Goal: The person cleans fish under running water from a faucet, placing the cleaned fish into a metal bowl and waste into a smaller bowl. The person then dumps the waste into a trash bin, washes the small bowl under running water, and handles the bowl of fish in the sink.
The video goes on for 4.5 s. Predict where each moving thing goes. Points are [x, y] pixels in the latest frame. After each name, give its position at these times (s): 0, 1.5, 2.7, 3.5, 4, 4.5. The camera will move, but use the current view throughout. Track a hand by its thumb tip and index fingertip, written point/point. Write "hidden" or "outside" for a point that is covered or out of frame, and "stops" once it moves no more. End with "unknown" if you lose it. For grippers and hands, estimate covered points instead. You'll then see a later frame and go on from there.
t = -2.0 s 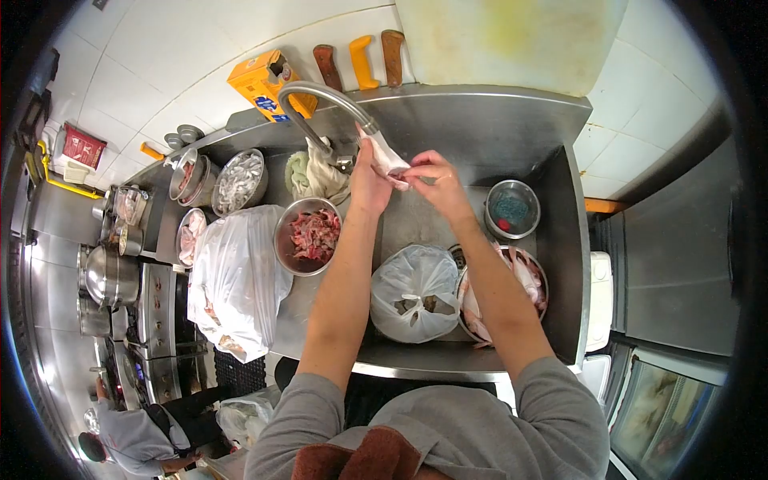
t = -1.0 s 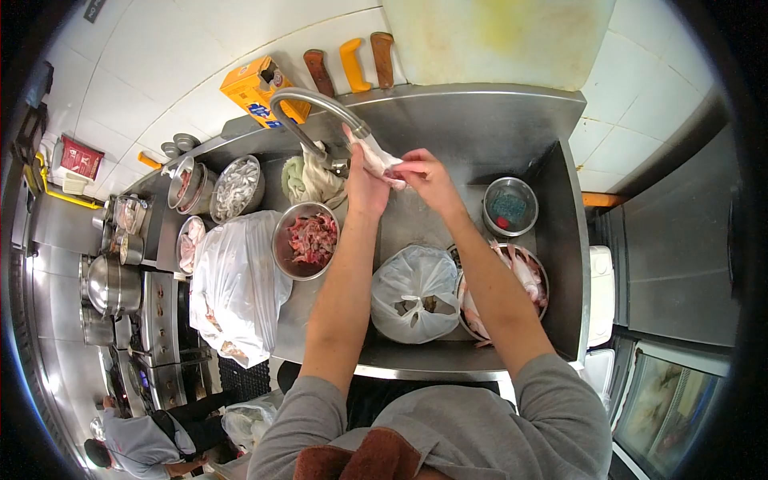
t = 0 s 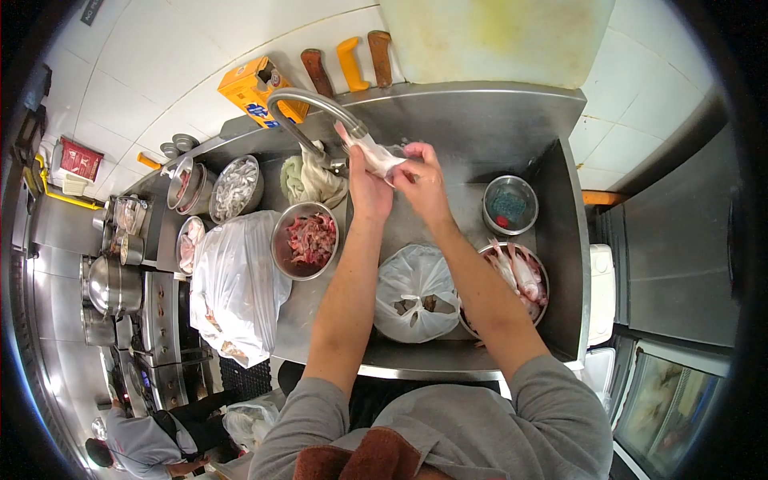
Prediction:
pale pink fish: [377, 157] [374, 157] [376, 160] [366, 176] [365, 175] [370, 165]
left hand: [353, 149]/[367, 141] [353, 151]/[365, 142] [352, 153]/[365, 140] [329, 164]/[352, 157] [347, 164]/[360, 162] [367, 163]/[369, 161]
right hand: [398, 173]/[397, 170] [390, 178]/[391, 171] [395, 177]/[396, 172] [428, 165]/[428, 163] [421, 168]/[413, 169] [395, 175]/[392, 167]

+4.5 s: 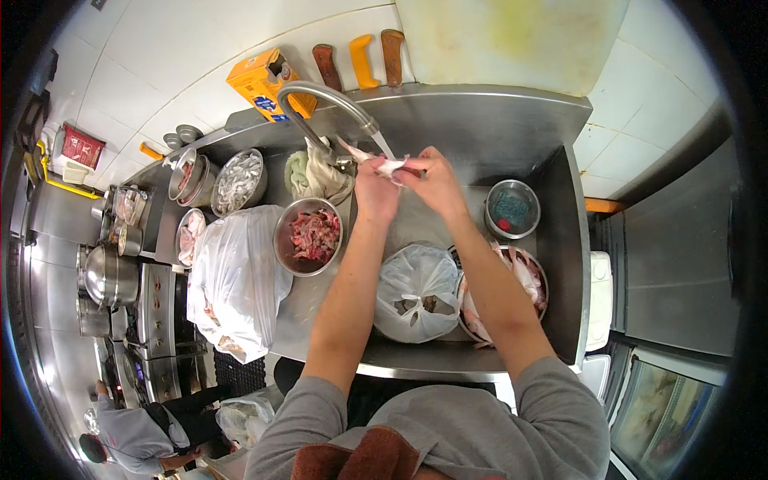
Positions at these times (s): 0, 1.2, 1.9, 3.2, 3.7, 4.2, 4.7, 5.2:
pale pink fish: [378, 162] [369, 160] [389, 175] [370, 174] [379, 177] [390, 173] [394, 174] [397, 169]
left hand: [376, 160]/[378, 159] [377, 157]/[368, 151] [375, 163]/[387, 163] [366, 161]/[359, 156] [370, 167]/[380, 164] [391, 174]/[394, 169] [391, 168]/[389, 161] [388, 162]/[389, 151]
right hand: [404, 173]/[401, 166] [400, 167]/[405, 161] [443, 188]/[437, 186] [399, 199]/[405, 193] [429, 176]/[423, 178] [416, 184]/[411, 188] stops

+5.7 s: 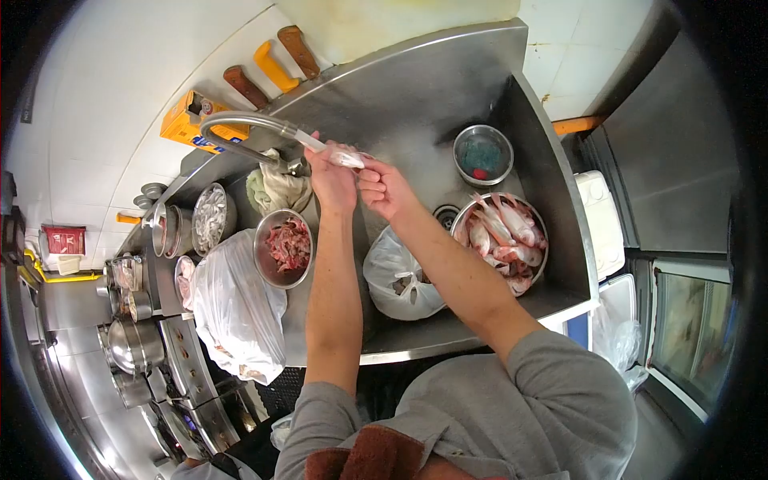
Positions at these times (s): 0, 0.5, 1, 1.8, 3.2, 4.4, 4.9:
pale pink fish: [340, 155] [333, 195] [359, 286] [368, 248] hidden hidden hidden
small steel bowl: [283, 248] [283, 248] [283, 248] [283, 248] [283, 248] [339, 179] [368, 133]
pile of red fish guts: [288, 245] [288, 245] [288, 245] [288, 245] [288, 245] [331, 185] [363, 131]
left hand: [329, 150]/[318, 134] [355, 196]/[344, 194] [374, 292]/[361, 288] [387, 255]/[376, 252] [344, 288]/[348, 282] [340, 212]/[315, 202] [365, 149]/[321, 139]
right hand: [367, 158]/[364, 162] [375, 179]/[364, 164] [341, 167]/[341, 169] [382, 183]/[361, 165] [321, 152]/[323, 160] [334, 190]/[330, 173] [361, 146]/[357, 121]

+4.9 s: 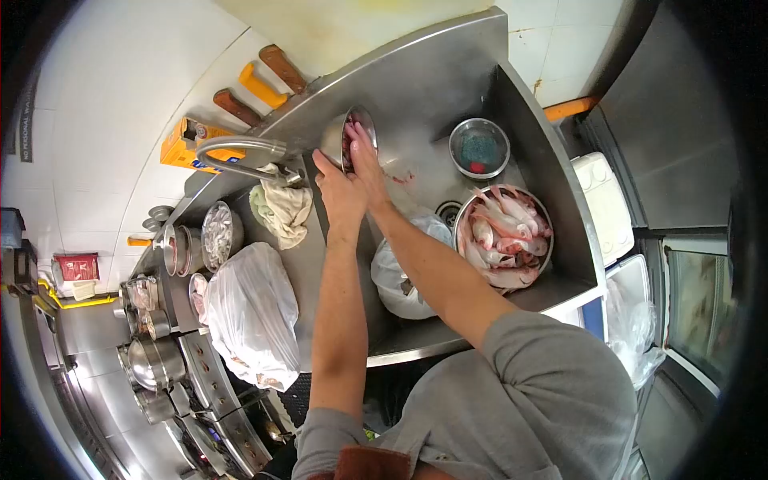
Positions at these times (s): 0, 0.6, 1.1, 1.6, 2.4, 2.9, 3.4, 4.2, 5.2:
small steel bowl: [358, 140] [351, 126] [339, 176] [380, 252] [378, 251] [379, 247] [327, 313] [385, 471] [364, 470]
pile of red fish guts: [353, 139] [345, 161] [340, 176] [388, 249] [390, 248] [390, 244] [347, 267] [392, 458] [408, 437]
left hand: [355, 157]/[312, 151] [368, 136]/[314, 133] [344, 200]/[342, 189] [374, 278]/[378, 269] [369, 278]/[374, 265] [372, 272]/[377, 261] [341, 345]/[343, 342] [395, 473]/outside [368, 470]/[365, 462]
right hand: [350, 155]/[345, 130] [362, 134]/[353, 113] [332, 180]/[326, 163] [414, 193]/[410, 189] [410, 187]/[409, 186] [396, 170]/[395, 168] [350, 175]/[345, 168] [455, 198]/[453, 190] [453, 232]/[455, 227]

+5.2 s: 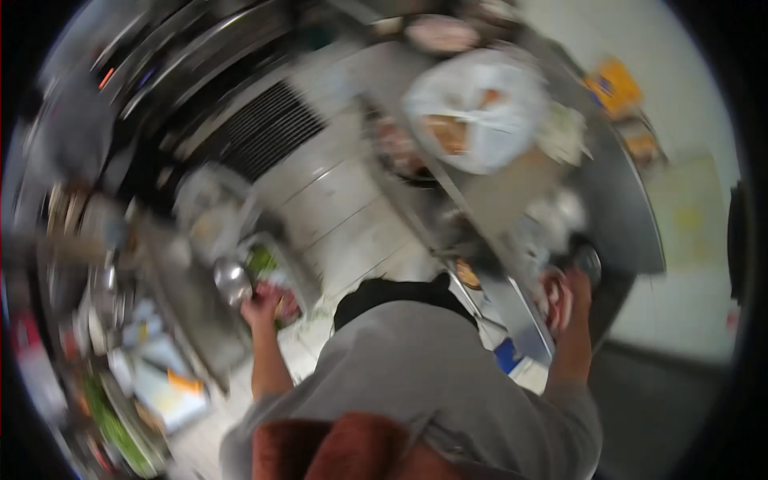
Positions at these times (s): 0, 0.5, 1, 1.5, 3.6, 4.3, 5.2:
small steel bowl: [233, 282] [433, 188] [576, 206] [587, 200] [572, 223] [585, 204] [383, 57]
left hand: [247, 290]/[255, 280] [427, 225]/[427, 214] [585, 211]/[581, 214] [602, 200]/[600, 188] [566, 219]/[569, 213] [587, 209]/[608, 206] [387, 65]/[381, 68]
right hand: [565, 273]/[567, 273] [601, 150]/[601, 145] [609, 185]/[604, 184] [608, 216]/[604, 215] [618, 185]/[610, 185] [600, 216]/[598, 216] [571, 293]/[572, 291]

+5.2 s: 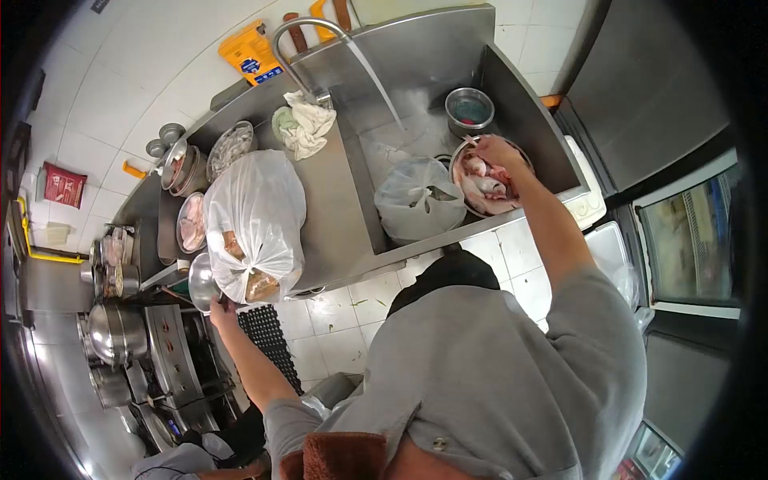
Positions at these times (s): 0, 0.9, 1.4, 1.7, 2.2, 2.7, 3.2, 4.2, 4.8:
small steel bowl: [206, 283] [208, 255] [208, 255] [208, 255] [208, 255] [208, 255] hidden hidden hidden
left hand: [211, 288]/[214, 290] [375, 160]/[375, 161] [375, 50]/[369, 47] [366, 97]/[364, 96] [353, 182]/[340, 172] [352, 184]/[339, 173] [373, 181]/[367, 169] [470, 218]/[470, 222] [471, 212]/[471, 212]
right hand: [478, 153]/[478, 150] [321, 103]/[323, 106] [395, 127]/[398, 132] [390, 136]/[391, 141] [311, 97]/[311, 98] [417, 141]/[412, 140] [479, 133]/[477, 133] [498, 136]/[495, 136] [495, 142]/[497, 146]

